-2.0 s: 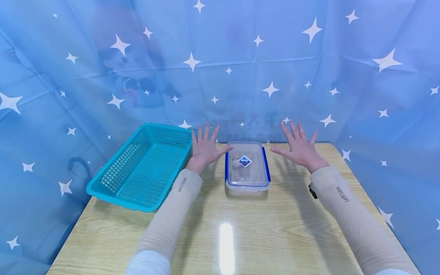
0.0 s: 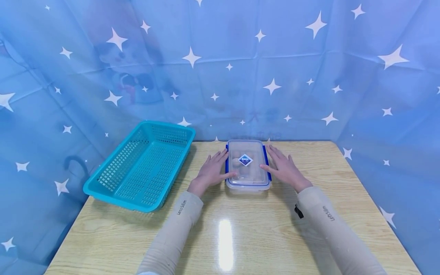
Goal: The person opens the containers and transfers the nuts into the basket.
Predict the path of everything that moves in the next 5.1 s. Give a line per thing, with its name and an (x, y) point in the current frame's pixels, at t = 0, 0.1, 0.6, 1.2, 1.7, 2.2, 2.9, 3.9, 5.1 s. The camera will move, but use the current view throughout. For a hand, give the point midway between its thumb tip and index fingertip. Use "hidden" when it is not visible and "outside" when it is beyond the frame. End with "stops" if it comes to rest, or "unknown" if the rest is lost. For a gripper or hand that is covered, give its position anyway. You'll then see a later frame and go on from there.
right hand: (269, 156) (269, 156) (270, 156) (272, 157) (272, 157) (276, 163) (267, 172) (266, 173) (262, 173)

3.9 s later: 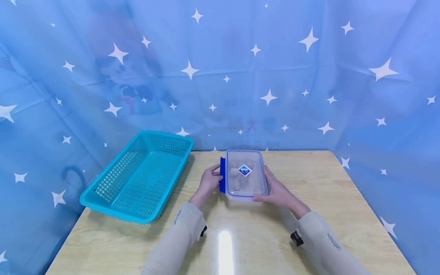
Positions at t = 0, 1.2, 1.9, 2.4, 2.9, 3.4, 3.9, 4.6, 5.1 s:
clear plastic lid with blue seal: (246, 173) (242, 172) (245, 163) (252, 153) (260, 141) (274, 145) (277, 150) (288, 158) (292, 169)
left hand: (227, 171) (229, 170) (231, 161) (237, 150) (242, 142) (252, 145) (265, 152) (278, 166) (286, 177)
right hand: (264, 181) (260, 181) (264, 174) (278, 156) (295, 143) (307, 145) (310, 154) (322, 167) (327, 173)

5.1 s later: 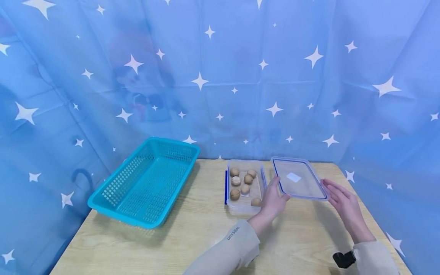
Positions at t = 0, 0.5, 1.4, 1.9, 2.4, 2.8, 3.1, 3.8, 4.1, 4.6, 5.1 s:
clear plastic lid with blue seal: (298, 178) (299, 190) (296, 193) stops
round brown walnut: (256, 202) (256, 202) (256, 202) (256, 202) (256, 202) (256, 202) (256, 202) (256, 202) (258, 200) (260, 199) (261, 189)
left hand: (291, 186) (295, 199) (299, 191) (270, 168) (251, 166) (248, 170) (252, 175) (263, 192) (267, 201) (267, 199) (267, 189)
right hand: (332, 184) (331, 192) (318, 180) (288, 171) (268, 183) (265, 191) unknown

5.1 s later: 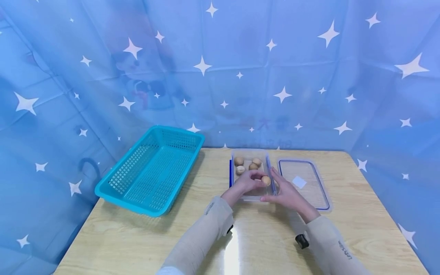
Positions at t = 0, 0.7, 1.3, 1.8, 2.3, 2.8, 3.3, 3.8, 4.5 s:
round brown walnut: (266, 180) (259, 156) (237, 130) (196, 116) (180, 132) (179, 147) (181, 156) (183, 163) (184, 163)
left hand: (273, 180) (266, 156) (243, 128) (201, 114) (184, 129) (184, 146) (187, 156) (187, 162) (185, 155)

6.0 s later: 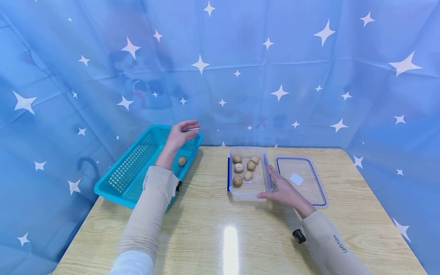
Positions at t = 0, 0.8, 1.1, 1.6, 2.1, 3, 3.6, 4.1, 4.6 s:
round brown walnut: (248, 176) (248, 176) (248, 176) (248, 176) (261, 179) (262, 181) (263, 177) (264, 163) (256, 146)
left hand: (203, 125) (227, 136) (237, 146) (262, 164) (270, 178) (270, 182) (270, 175) (270, 161) (262, 145)

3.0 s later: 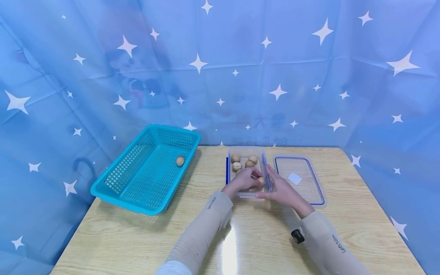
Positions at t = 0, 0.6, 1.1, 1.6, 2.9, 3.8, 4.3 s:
round brown walnut: (261, 180) (262, 176) (262, 162) (254, 146) (173, 142) (176, 164) (183, 163)
left hand: (268, 181) (268, 174) (268, 161) (261, 145) (178, 141) (182, 163) (181, 157)

